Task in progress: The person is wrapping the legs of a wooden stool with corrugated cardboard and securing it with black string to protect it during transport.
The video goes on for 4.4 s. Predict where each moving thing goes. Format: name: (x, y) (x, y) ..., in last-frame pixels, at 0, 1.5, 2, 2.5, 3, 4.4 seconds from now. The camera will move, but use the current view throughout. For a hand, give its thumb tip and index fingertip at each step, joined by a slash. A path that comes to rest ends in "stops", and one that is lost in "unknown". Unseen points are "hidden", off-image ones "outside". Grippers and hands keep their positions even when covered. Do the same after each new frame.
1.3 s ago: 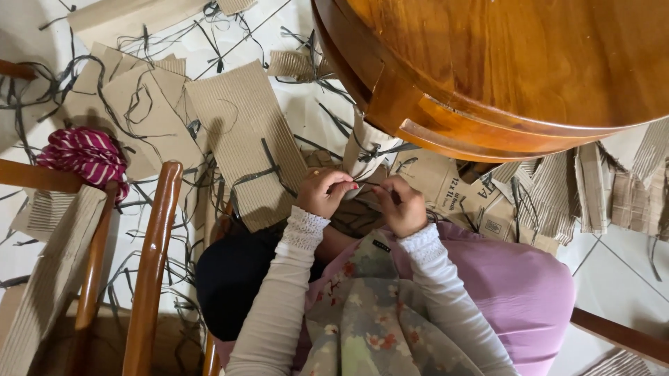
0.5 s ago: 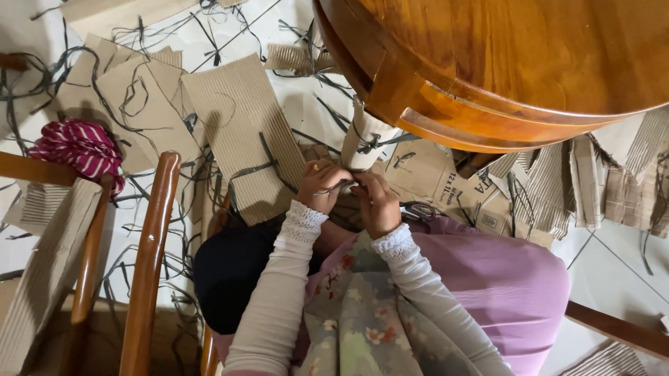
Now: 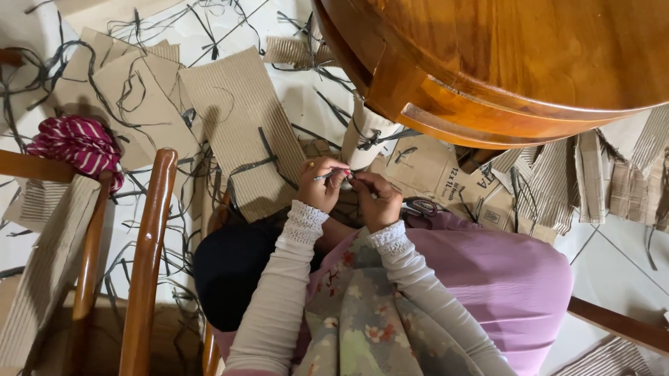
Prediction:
black string piece: (347, 178) (354, 175) (351, 176) (356, 173) stops
left hand: (348, 169)/(347, 169) (350, 178)/(343, 163) (349, 181)/(341, 169) (334, 162)/(327, 163) (305, 183)/(317, 178) (357, 197)/(357, 197)
right hand: (352, 179)/(356, 174) (362, 174)/(356, 175) (357, 180)/(354, 179) (380, 174)/(377, 177) (372, 201)/(370, 198) (363, 211)/(366, 193)

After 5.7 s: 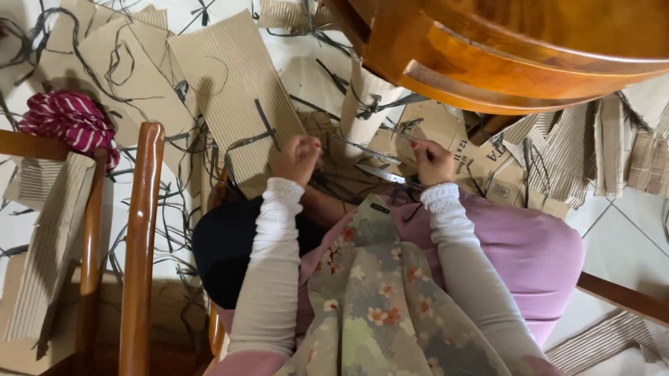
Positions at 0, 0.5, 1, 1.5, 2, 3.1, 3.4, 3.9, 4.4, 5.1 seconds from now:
black string piece: (361, 134) (346, 134) (349, 143) (351, 178) (356, 183) (343, 167) (344, 171) (349, 172) (357, 174) (371, 172)
left hand: (321, 142)/(316, 139) (321, 146)/(325, 120) (327, 145)/(325, 146) (333, 183)/(330, 187) (346, 179)/(359, 177) (339, 160)/(339, 154) (337, 161)/(325, 160) (330, 167)/(335, 162) (335, 177)/(346, 180) (367, 189)/(367, 167)
right hand: (418, 145)/(415, 144) (377, 136)/(377, 136) (378, 128)/(378, 126) (365, 178)/(362, 171) (356, 194)/(351, 191) (340, 177)/(343, 173) (350, 180)/(345, 176) (365, 168)/(368, 171) (377, 145)/(375, 144) (378, 163)/(380, 161)

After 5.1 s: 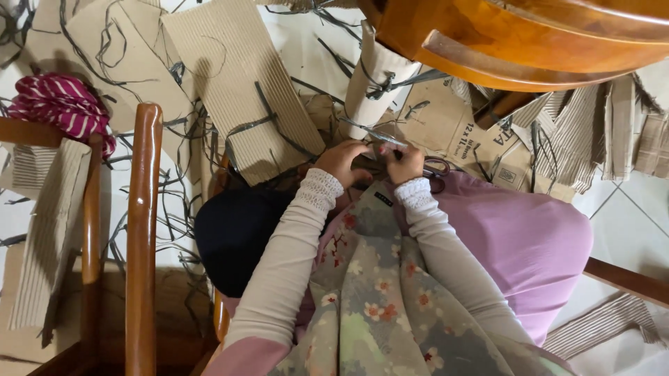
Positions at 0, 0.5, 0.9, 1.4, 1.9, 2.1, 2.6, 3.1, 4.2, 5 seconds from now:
black string piece: (374, 156) (370, 153) (373, 149) (371, 145) (367, 148) (369, 148) (367, 145) (365, 145) (366, 143) (359, 146)
left hand: (371, 173)/(371, 150) (366, 158)/(365, 152) (368, 156)/(367, 155) (370, 154)/(365, 154) (360, 149)/(363, 144) (359, 147)/(367, 141) (361, 150)/(365, 147) (359, 147)/(359, 145) (359, 161)/(364, 137) (359, 149)/(329, 128)
right hand: (381, 146)/(384, 144) (368, 155)/(368, 153) (369, 153)/(376, 153) (368, 132)/(373, 137) (371, 153)/(371, 148) (373, 153)/(370, 149) (370, 148)/(369, 139) (374, 145)/(369, 144) (362, 146)/(364, 145) (357, 146)/(361, 142)

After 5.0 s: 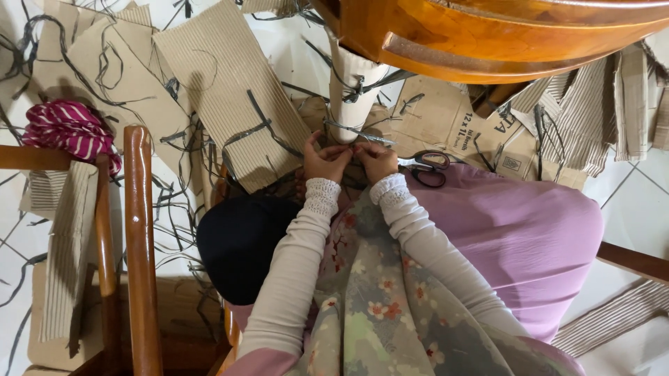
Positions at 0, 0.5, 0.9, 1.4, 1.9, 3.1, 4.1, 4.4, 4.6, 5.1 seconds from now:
black-handled scissors: (417, 165) (417, 165) (417, 165) (417, 165) (398, 161) (387, 184) (367, 246) (351, 231) (345, 221) (304, 217)
left hand: (351, 152)/(322, 133) (338, 150)/(314, 132) (341, 152)/(322, 128) (338, 158)/(322, 145) (343, 195)/(340, 178) (345, 181)/(346, 168) (317, 175)/(317, 167) (326, 177)/(326, 166) (336, 194)/(342, 179) (341, 188)/(349, 179)
right hand: (352, 148)/(356, 143) (370, 141)/(372, 136) (370, 128)/(370, 126) (376, 133)/(384, 127) (393, 172)/(401, 155) (385, 177)/(391, 169) (368, 213)/(374, 213) (355, 210)/(364, 213) (353, 213)/(354, 203) (311, 207)/(309, 204)

